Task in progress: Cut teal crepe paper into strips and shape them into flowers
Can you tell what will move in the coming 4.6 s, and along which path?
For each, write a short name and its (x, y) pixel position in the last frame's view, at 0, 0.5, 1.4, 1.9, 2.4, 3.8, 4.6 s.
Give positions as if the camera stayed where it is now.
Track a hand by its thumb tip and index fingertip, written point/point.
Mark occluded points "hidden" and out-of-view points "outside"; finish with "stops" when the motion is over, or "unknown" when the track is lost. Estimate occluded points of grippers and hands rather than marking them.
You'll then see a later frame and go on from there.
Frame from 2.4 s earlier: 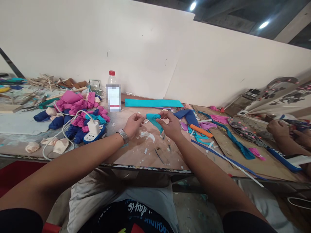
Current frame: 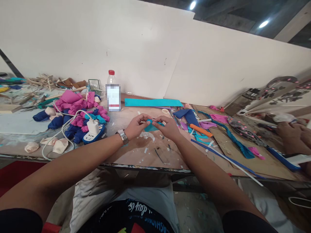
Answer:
small teal crepe paper piece: (150, 126) (149, 125) (149, 127) (150, 123) (152, 120) (153, 120) (151, 125)
left hand: (152, 121)/(151, 120) (152, 121)/(151, 118) (152, 122)/(150, 120) (146, 114)/(144, 118) (149, 117)/(146, 121) (149, 118)/(146, 122) (151, 123)/(150, 118)
right hand: (152, 123)/(154, 123) (153, 122)/(153, 122) (152, 124)/(153, 123) (154, 122)/(152, 117) (156, 120)/(155, 116) (158, 117)/(158, 114) (152, 124)/(149, 119)

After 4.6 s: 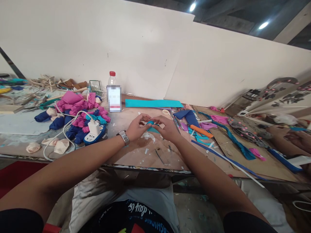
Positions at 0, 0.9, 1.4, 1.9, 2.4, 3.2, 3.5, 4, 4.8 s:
small teal crepe paper piece: (151, 126) (151, 126) (151, 126) (149, 125) (150, 125) (152, 126) (155, 120) stops
left hand: (152, 124)/(150, 118) (153, 123)/(151, 120) (153, 123)/(152, 120) (152, 121)/(152, 119) (152, 122)/(151, 119) (152, 121)/(150, 118) (148, 116)/(146, 122) (152, 122)/(149, 124) (154, 126)/(151, 127)
right hand: (152, 125)/(150, 120) (153, 124)/(154, 123) (153, 124)/(154, 126) (152, 124)/(153, 122) (153, 124)/(154, 123) (153, 124)/(151, 120) (158, 119)/(159, 115) stops

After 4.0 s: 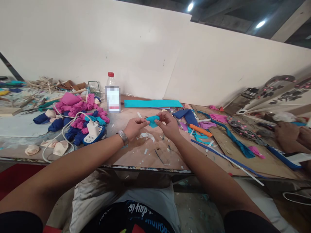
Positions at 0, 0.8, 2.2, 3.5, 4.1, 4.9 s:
small teal crepe paper piece: (153, 120) (153, 120) (148, 126) (151, 126) stops
left hand: (151, 122)/(148, 124) (153, 126)/(150, 127) (151, 120)/(148, 120) (153, 125)/(155, 128) (153, 128)/(153, 131) (154, 130)/(151, 133)
right hand: (155, 120)/(157, 116) (156, 118)/(158, 116) (151, 124)/(153, 120) (152, 124)/(149, 121) stops

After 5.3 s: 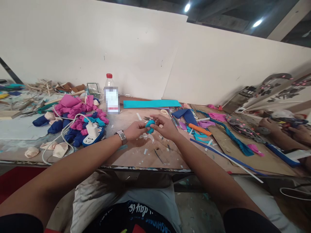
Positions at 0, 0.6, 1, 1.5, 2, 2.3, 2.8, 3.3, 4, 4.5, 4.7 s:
left hand: (153, 128)/(151, 132) (151, 126)/(150, 126) (151, 124)/(149, 127) (151, 126)/(149, 126) (151, 127)/(151, 130) (150, 124)/(147, 127) (151, 126)/(150, 127) (150, 128)/(149, 130) (151, 128)/(150, 130) (150, 127)/(146, 131) (149, 125)/(145, 128)
right hand: (151, 125)/(150, 117) (149, 126)/(152, 129) (150, 125)/(151, 128) (149, 126)/(149, 127) (149, 124)/(150, 125) (151, 123)/(152, 118) (150, 126)/(150, 126) (150, 127)/(155, 121) (150, 126)/(153, 118) (150, 129)/(149, 117) (149, 129)/(149, 122)

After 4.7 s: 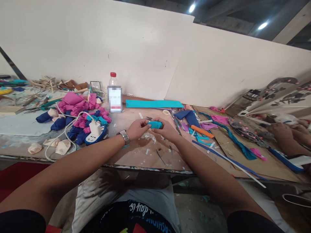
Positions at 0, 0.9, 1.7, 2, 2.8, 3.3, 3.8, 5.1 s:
small teal crepe paper piece: (155, 125) (153, 130) (152, 128) (150, 129) (152, 128) (150, 128) (150, 127) (148, 123)
left hand: (152, 125)/(147, 129) (153, 128)/(150, 129) (152, 122)/(151, 128) (152, 121)/(152, 126) (155, 125)/(153, 127) (155, 127)/(153, 128) (156, 132)/(153, 124) (156, 127)/(152, 125)

